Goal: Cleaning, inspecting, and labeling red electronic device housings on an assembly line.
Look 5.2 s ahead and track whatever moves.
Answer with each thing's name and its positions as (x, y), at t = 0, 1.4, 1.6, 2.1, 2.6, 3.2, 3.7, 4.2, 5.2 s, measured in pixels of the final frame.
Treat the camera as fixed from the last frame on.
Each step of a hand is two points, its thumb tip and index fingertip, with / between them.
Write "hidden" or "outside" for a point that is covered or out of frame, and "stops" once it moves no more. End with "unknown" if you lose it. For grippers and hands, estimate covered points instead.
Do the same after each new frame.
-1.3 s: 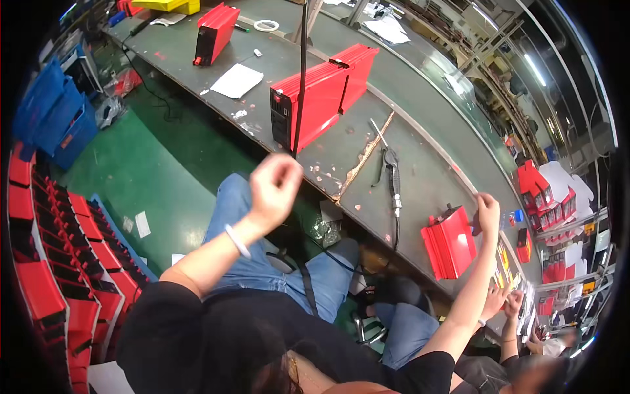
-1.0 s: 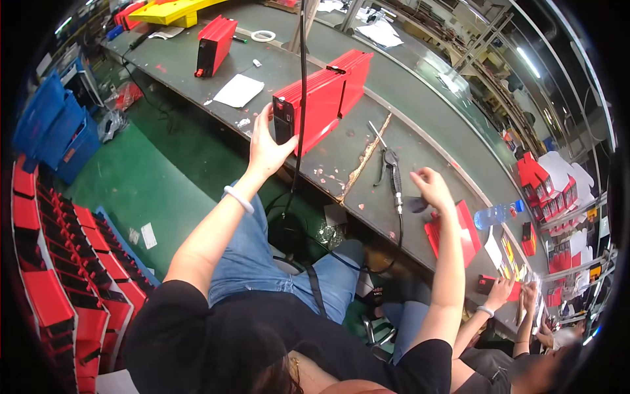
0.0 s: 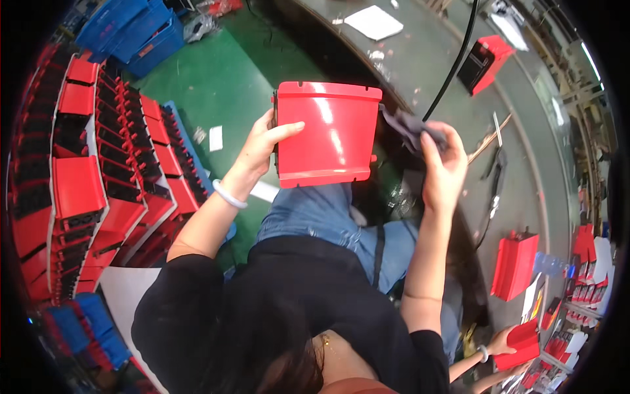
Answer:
red electronic device housing: (327, 133) (331, 195) (329, 198) (327, 198) (342, 199) (335, 188) (331, 181) (335, 178) (401, 195)
dark gray cloth: (413, 131) (371, 161) (345, 161) (346, 164) (326, 159) (313, 171) (324, 147) (327, 153) (371, 254)
left hand: (301, 124)/(298, 111) (322, 194)/(318, 171) (322, 195)/(317, 170) (322, 194)/(317, 170) (317, 193)/(316, 167) (309, 161)/(314, 162) (307, 152)/(314, 160) (317, 155)/(320, 166) (368, 185)/(369, 155)
right hand: (421, 135)/(426, 126) (354, 172)/(358, 166) (335, 180)/(335, 167) (335, 178)/(335, 167) (317, 184)/(313, 175) (315, 194)/(309, 186) (323, 160)/(320, 151) (332, 161)/(327, 154) (373, 263)/(376, 217)

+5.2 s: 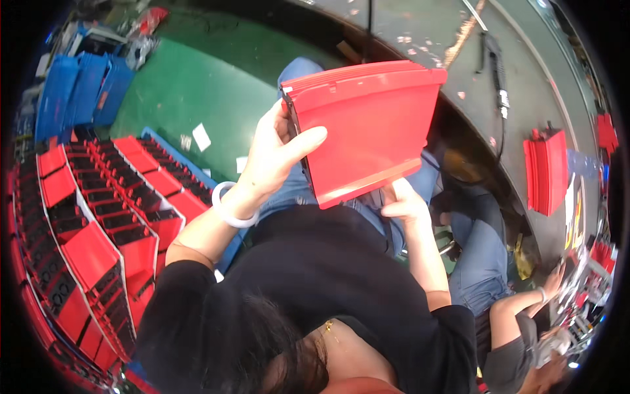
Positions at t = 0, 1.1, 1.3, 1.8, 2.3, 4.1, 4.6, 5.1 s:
red electronic device housing: (362, 130) (542, 133) (540, 131) (479, 31) (464, 38) (457, 41) stops
dark gray cloth: (374, 200) hidden hidden (553, 171) (596, 162) (426, 169) (421, 143) (416, 117)
clear blue bottle with blue cap: (585, 165) (585, 165) (585, 165) (585, 165) (579, 168) (386, 155) (378, 149) (343, 162)
left hand: (324, 130)/(318, 94) (500, 118)/(500, 49) (502, 112)/(490, 50) (402, 7)/outside (411, 30)/(407, 31) (383, 200)/(409, 142) (373, 189)/(398, 136) (369, 168)/(387, 157)
right hand: (378, 210)/(367, 156) (496, 136)/(489, 108) (499, 137)/(489, 109) (579, 168)/(576, 160) (598, 159)/(603, 161) (410, 160)/(419, 152) (435, 148)/(422, 141) (431, 141)/(414, 126)

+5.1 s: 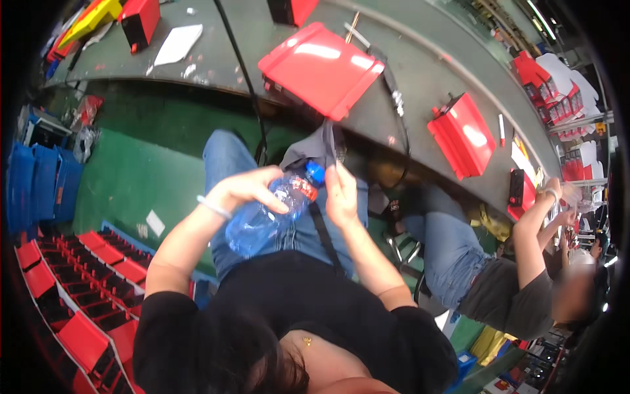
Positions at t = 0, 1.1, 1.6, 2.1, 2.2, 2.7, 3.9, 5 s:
dark gray cloth: (313, 150) (358, 168) (363, 169) (366, 168) (371, 167) (428, 144) (312, 190) (358, 184)
clear blue bottle with blue cap: (273, 211) (304, 200) (421, 69) (426, 62) (429, 58) (346, 190) (265, 214) (441, 58)
left hand: (289, 207)/(304, 192) (325, 202)/(340, 179) (450, 66)/(444, 36) (451, 62)/(439, 31) (450, 61)/(439, 29) (361, 208)/(377, 180) (269, 179)/(289, 197) (459, 74)/(442, 38)
right hand: (331, 165)/(315, 158) (373, 157)/(357, 154) (377, 169)/(372, 156) (380, 164)/(366, 154) (381, 167)/(370, 152) (412, 178)/(423, 160) (303, 151)/(302, 169) (360, 189)/(357, 183)

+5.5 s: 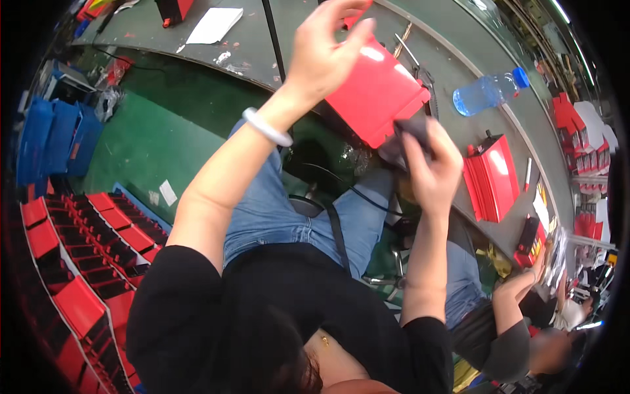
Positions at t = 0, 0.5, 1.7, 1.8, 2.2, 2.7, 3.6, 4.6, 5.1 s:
dark gray cloth: (406, 141) (357, 89) (341, 86) (365, 67) (393, 59) (347, 61) (318, 66) (355, 58) (376, 37)
left hand: (379, 27)/(371, 2) (329, 81)/(307, 50) (286, 74)/(296, 56) (285, 72)/(295, 54) (284, 74)/(297, 56) (283, 76)/(297, 60) (297, 77)/(298, 57) (293, 76)/(294, 58) (288, 74)/(296, 58)
right hand: (405, 138)/(404, 129) (356, 115)/(357, 99) (324, 126)/(342, 96) (348, 100)/(364, 78) (363, 92)/(375, 76) (324, 117)/(343, 79) (321, 103)/(321, 81) (319, 100)/(349, 67) (334, 57)/(371, 37)

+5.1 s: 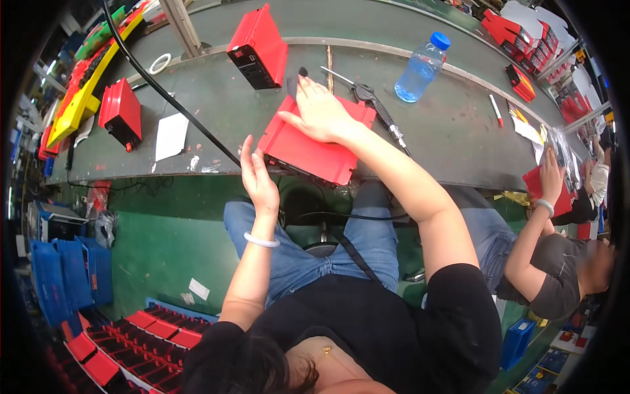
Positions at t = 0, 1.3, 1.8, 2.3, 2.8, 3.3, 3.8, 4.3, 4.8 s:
red electronic device housing: (317, 136) (317, 136) (317, 136) (317, 136) (317, 136) (317, 136) (318, 133) (285, 140) (289, 218)
dark gray cloth: (298, 83) (351, 131) (334, 101) (314, 161) (319, 165) (344, 137) (416, 193) (412, 185) (313, 181)
left hand: (249, 155)/(247, 137) (263, 142)/(261, 130) (262, 142)/(255, 131) (261, 137)/(256, 129) (257, 139)/(253, 130) (288, 187)/(271, 146) (301, 170)/(316, 140) (267, 178)/(241, 136) (284, 246)/(259, 208)
right hand: (276, 121)/(295, 84) (328, 183)/(346, 155) (328, 130)/(339, 98) (329, 216)/(329, 173) (346, 180)/(339, 157) (349, 170)/(349, 145) (424, 168)/(412, 157) (413, 158)/(401, 151) (321, 177)/(326, 167)

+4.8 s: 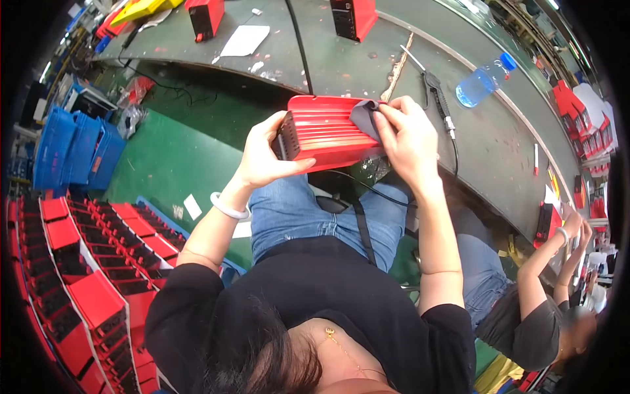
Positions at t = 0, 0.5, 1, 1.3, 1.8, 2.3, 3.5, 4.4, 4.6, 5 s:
red electronic device housing: (333, 133) (333, 159) (333, 189) (320, 169) (323, 171) (326, 164) (331, 168) (335, 161) (320, 149) (319, 156)
dark gray cloth: (366, 118) (299, 173) (316, 163) (363, 158) (360, 168) (343, 110) (339, 157) (331, 175) (400, 150) (369, 147)
left hand: (313, 162)/(306, 118) (324, 187)/(318, 149) (323, 197)/(324, 161) (302, 185)/(303, 150) (300, 185)/(304, 147) (292, 181)/(297, 137) (316, 196)/(314, 159) (314, 194)/(310, 156) (304, 181)/(296, 144) (308, 190)/(302, 151)
right hand: (376, 117)/(383, 113) (323, 149)/(321, 141) (336, 141)/(329, 129) (376, 149)/(377, 137) (378, 158)/(367, 149) (369, 140)/(362, 130) (342, 169)/(341, 162) (342, 187)/(342, 182) (414, 148)/(414, 138) (367, 162)/(369, 157)

